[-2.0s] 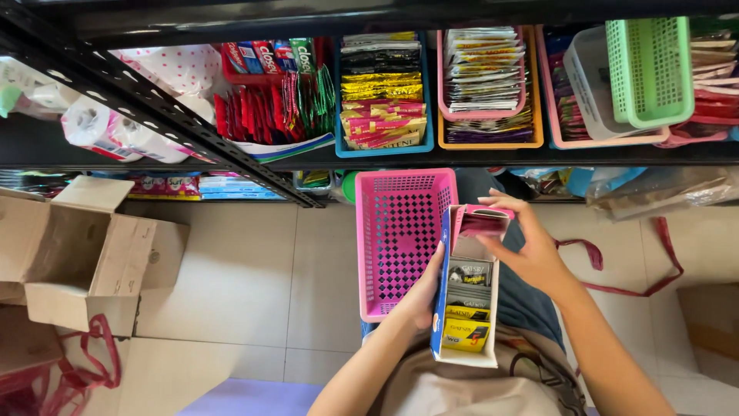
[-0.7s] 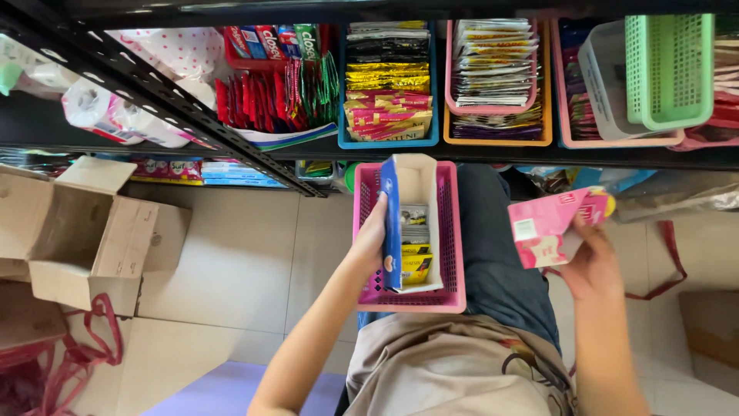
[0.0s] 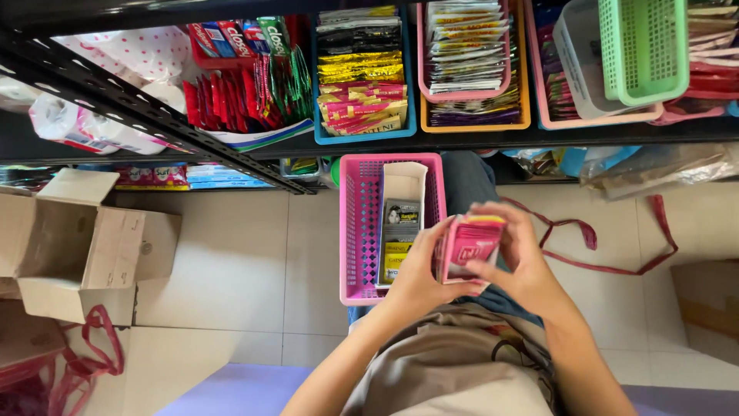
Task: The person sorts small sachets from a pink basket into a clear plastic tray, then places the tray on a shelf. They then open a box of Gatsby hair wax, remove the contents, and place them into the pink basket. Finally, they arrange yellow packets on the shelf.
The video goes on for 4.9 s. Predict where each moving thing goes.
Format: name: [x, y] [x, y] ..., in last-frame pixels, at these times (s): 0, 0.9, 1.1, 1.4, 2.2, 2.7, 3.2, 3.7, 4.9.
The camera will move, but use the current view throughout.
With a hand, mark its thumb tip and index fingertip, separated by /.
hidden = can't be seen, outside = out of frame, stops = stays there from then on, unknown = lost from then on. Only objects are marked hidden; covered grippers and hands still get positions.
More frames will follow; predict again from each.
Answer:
small pink carton of sachets: [469, 247] [465, 223] [483, 216] [504, 214] [489, 214] stops
bunch of yellow and gray Gatsby sachets: [400, 240] [400, 240] [400, 240] [400, 240] [400, 240] [412, 254] [420, 258] [416, 222] [404, 189]
left hand: [480, 293]/[450, 216] [487, 259]/[439, 199] [502, 246]/[454, 189] [516, 247]/[478, 188] [405, 228]/[407, 210] [428, 256]/[396, 218] [410, 282]/[411, 230] [407, 232]/[411, 202] [402, 207]/[380, 168]
right hand: [474, 256]/[488, 211] [487, 276]/[489, 224] [473, 276]/[502, 224] [478, 255]/[525, 217] [465, 247]/[521, 212] [472, 253]/[528, 218] [476, 254]/[538, 221] [417, 301]/[411, 284] [420, 208]/[411, 184]

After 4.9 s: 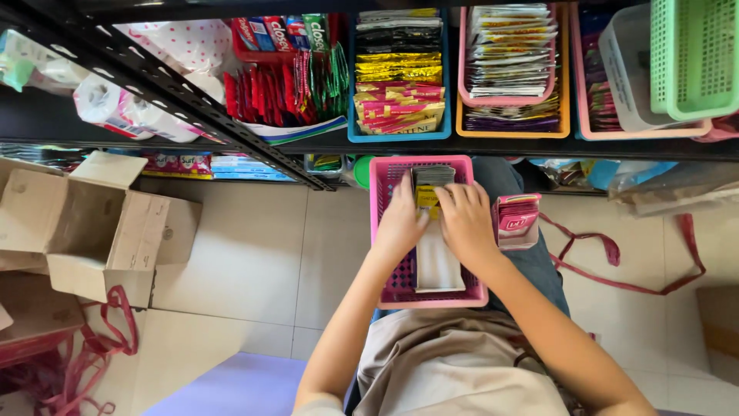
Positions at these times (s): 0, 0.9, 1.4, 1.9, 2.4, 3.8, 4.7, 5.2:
small pink carton of sachets: [517, 220] [510, 220] [514, 222] [511, 224] [515, 226] [439, 183] stops
bunch of yellow and gray Gatsby sachets: [431, 192] [435, 192] [443, 194] [440, 195] [444, 209] [451, 248] [441, 245] [442, 237]
left hand: [424, 211]/[405, 170] [430, 215]/[411, 163] [430, 212]/[432, 158] [430, 213]/[431, 167] [427, 218]/[431, 183] [442, 268]/[444, 226] [438, 263]/[436, 221] [440, 255]/[440, 203]
right hand: [443, 212]/[437, 188] [490, 216]/[494, 195] [518, 264]/[544, 209] [513, 253]/[527, 201] [514, 255]/[526, 206] [445, 211]/[457, 164] [438, 206]/[457, 178] [464, 208]/[474, 182]

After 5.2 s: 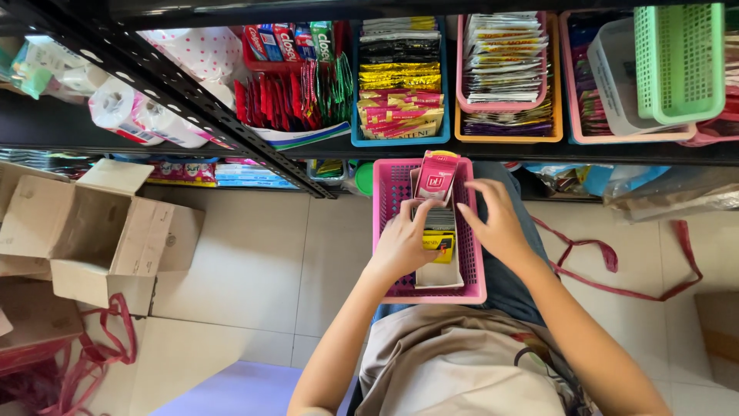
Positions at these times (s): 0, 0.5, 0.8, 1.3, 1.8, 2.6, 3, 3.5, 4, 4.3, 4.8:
blue and white Gatsby cardboard box: [438, 231] [438, 231] [434, 228] [437, 226] [444, 222] [244, 134] outside outside outside outside outside
small pink carton of sachets: [438, 178] [438, 178] [438, 178] [436, 180] [444, 159] outside outside outside outside outside outside
bunch of yellow and gray Gatsby sachets: [439, 236] [436, 234] [434, 233] [435, 232] [442, 228] [225, 172] outside outside outside outside outside
left hand: [438, 255]/[436, 203] [443, 241]/[434, 200] [419, 225]/[418, 198] [416, 224]/[409, 219] [411, 215]/[406, 205] [129, 84]/[150, 65] outside outside outside outside outside
right hand: [460, 209]/[469, 184] [451, 224]/[454, 201] [452, 223]/[455, 198] [451, 241]/[461, 236] [470, 235]/[474, 226] [322, 311]/[348, 167] [278, 60]/outside outside outside outside outside

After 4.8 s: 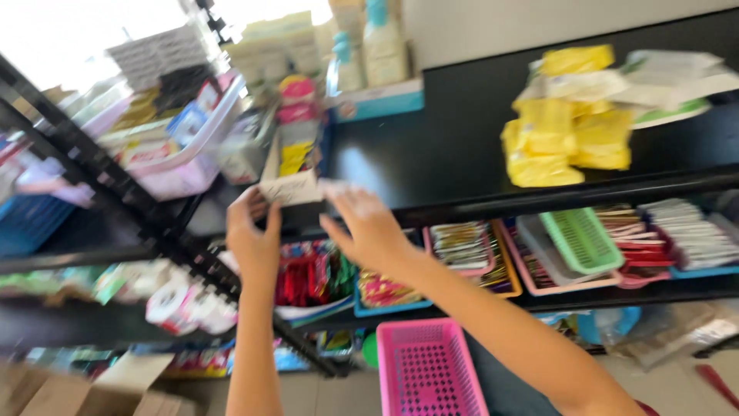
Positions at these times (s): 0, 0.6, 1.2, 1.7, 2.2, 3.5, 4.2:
yellow wipes packet: [543, 165] [543, 165] [549, 150] [480, 139] [429, 147] [417, 145] [416, 150]
yellow wipes packet: [545, 125] [545, 125] [567, 106] [590, 92] [511, 146] [494, 162] [418, 119]
left hand: [275, 202]/[255, 189] [425, 252]/[425, 231] [568, 172]/[529, 110] [468, 135]/[466, 133] [423, 148]/[388, 125] [422, 167]/[395, 129] [423, 166]/[380, 115]
right hand: [324, 222]/[327, 190] [546, 158]/[562, 110] [574, 131]/[589, 107] [612, 95]/[641, 70] [522, 140]/[543, 95] [521, 157]/[499, 132] [441, 146]/[418, 107]

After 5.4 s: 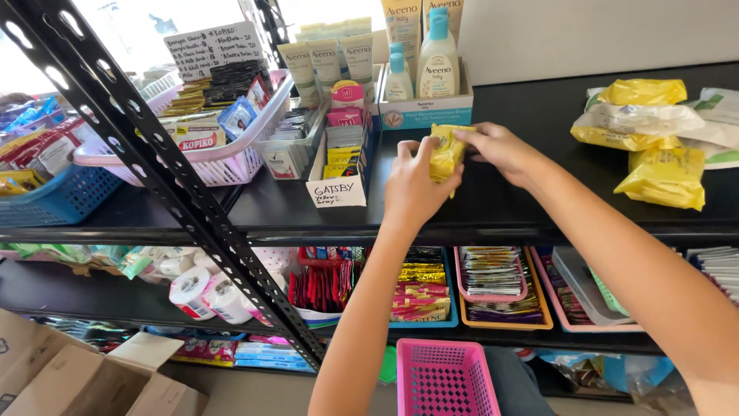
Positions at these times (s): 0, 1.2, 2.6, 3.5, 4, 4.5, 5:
yellow wipes packet: [442, 162] [394, 111] [398, 131] stops
yellow wipes packet: [450, 143] [396, 101] [402, 111] stops
yellow wipes packet: [621, 138] [621, 138] [539, 120] [477, 157] [456, 137] [450, 169] [452, 167]
yellow wipes packet: [642, 92] [642, 92] hidden [531, 133] [517, 153] [505, 162] [509, 146]
left hand: [463, 169]/[435, 141] [402, 137]/[401, 116] [536, 122]/[523, 129] [472, 149]/[454, 149] [450, 165]/[442, 154] [463, 199]/[450, 166] [450, 191]/[444, 174]
right hand: [458, 131]/[459, 131] [417, 121]/[409, 123] [591, 154]/[605, 108] [541, 113]/[535, 113] [524, 138]/[532, 125] [499, 201]/[484, 152] [508, 162]/[499, 137]

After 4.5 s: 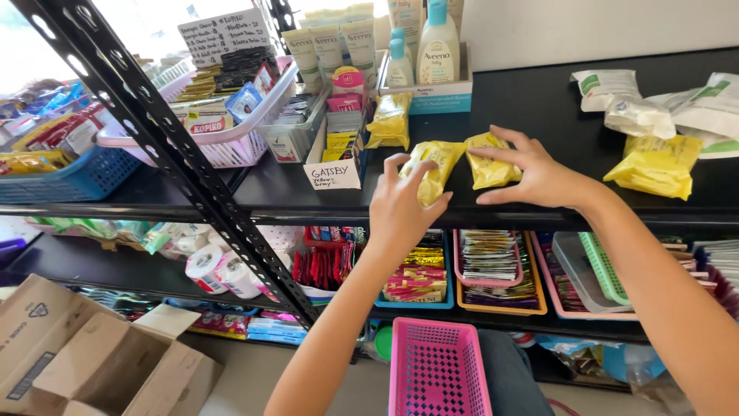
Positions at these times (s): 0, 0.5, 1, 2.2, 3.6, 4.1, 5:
yellow wipes packet: [389, 131] [389, 131] [389, 131] [404, 123] [514, 82] [517, 66] [513, 69]
yellow wipes packet: [393, 111] [393, 111] [393, 111] [407, 108] [517, 69] [519, 57] [514, 59]
yellow wipes packet: [433, 168] [435, 165] [441, 125] [415, 134] hidden hidden hidden
yellow wipes packet: [491, 161] [493, 145] [503, 137] [453, 129] [545, 78] [548, 72] [546, 71]
left hand: [447, 197]/[433, 164] [433, 189]/[427, 172] [454, 151]/[447, 125] [415, 157]/[413, 111] [519, 77]/[520, 72] [526, 87]/[535, 72] [515, 102]/[510, 99]
right hand: [484, 200]/[472, 150] [494, 161]/[486, 135] [514, 147]/[512, 125] [456, 166]/[458, 122] [543, 104]/[553, 69] [534, 106]/[583, 51] [550, 85]/[543, 63]

